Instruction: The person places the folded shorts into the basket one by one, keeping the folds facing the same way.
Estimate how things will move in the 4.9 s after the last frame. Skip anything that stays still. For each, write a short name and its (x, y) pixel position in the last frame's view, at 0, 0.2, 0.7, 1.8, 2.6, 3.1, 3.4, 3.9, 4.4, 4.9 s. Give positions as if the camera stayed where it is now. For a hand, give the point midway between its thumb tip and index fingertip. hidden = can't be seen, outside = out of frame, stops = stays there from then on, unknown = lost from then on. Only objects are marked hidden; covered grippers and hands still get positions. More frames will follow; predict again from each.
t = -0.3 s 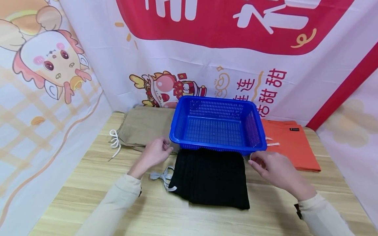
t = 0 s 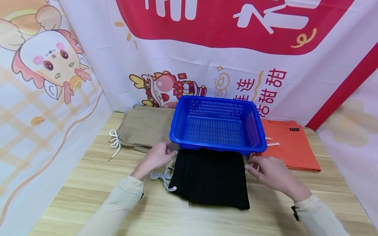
folded black shorts: (211, 178) (211, 178) (211, 178) (211, 178) (213, 180) (213, 182) (214, 183) (217, 183) (219, 169) (218, 166)
left hand: (172, 152) (175, 155) (181, 158) (186, 159) (192, 156) (195, 166) (193, 161) (193, 159) (191, 151) (189, 150)
right hand: (243, 167) (240, 169) (237, 170) (233, 162) (232, 170) (232, 168) (233, 168) (238, 167) (239, 158) (236, 161)

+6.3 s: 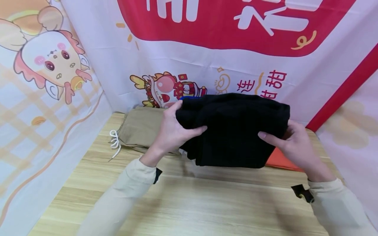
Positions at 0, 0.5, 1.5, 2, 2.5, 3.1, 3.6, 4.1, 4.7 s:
folded black shorts: (231, 128) (234, 114) (234, 94) (227, 105) (223, 112) (219, 121) (218, 123) (218, 126) (217, 129)
left hand: (199, 116) (200, 99) (202, 79) (197, 89) (196, 95) (197, 104) (199, 110) (197, 111) (193, 118)
right hand: (256, 126) (261, 109) (261, 89) (248, 99) (242, 106) (236, 113) (240, 116) (236, 118) (234, 121)

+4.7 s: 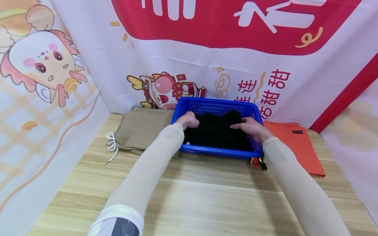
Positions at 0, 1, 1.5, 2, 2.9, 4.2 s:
left hand: (192, 119) (202, 132) (200, 135) unknown
right hand: (234, 122) (225, 137) (224, 140) (224, 140) (224, 139) (221, 144)

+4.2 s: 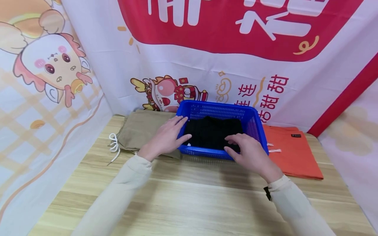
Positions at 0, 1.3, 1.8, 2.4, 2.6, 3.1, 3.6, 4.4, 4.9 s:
folded khaki shorts: (146, 132) (146, 132) (149, 133) (150, 133) (149, 133) (147, 138) (142, 145) (139, 156) (139, 158)
left hand: (186, 126) (129, 116) (129, 122) (131, 130) (130, 132) (127, 134) (123, 140) (118, 149) (119, 146)
right hand: (222, 145) (195, 172) (191, 175) (191, 174) (190, 174) (185, 170) (179, 166) (171, 161) (168, 160)

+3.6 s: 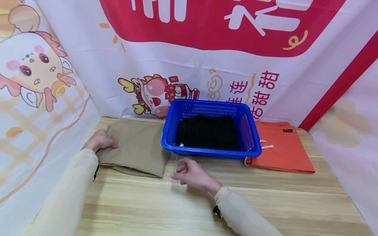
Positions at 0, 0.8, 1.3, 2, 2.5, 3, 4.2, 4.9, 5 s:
folded khaki shorts: (133, 147) (129, 159) (129, 162) (126, 164) (119, 158) (115, 151) (135, 137) (178, 141) (185, 145)
left hand: (113, 143) (107, 152) (108, 150) (108, 151) (98, 144) (93, 134) (108, 119) (150, 125) (157, 128)
right hand: (172, 168) (163, 162) (160, 162) (155, 164) (144, 166) (140, 163) (165, 147) (209, 134) (216, 136)

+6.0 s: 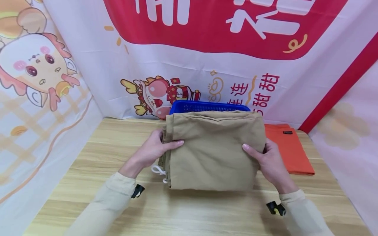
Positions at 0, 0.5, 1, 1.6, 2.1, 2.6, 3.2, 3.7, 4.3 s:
folded khaki shorts: (213, 151) (216, 128) (219, 111) (223, 102) (222, 106) (219, 113) (216, 121) (213, 125) (212, 127)
left hand: (180, 136) (182, 114) (186, 97) (190, 89) (190, 92) (189, 101) (188, 111) (187, 114) (181, 113)
right hand: (241, 141) (242, 123) (244, 105) (247, 100) (245, 103) (242, 109) (238, 117) stops

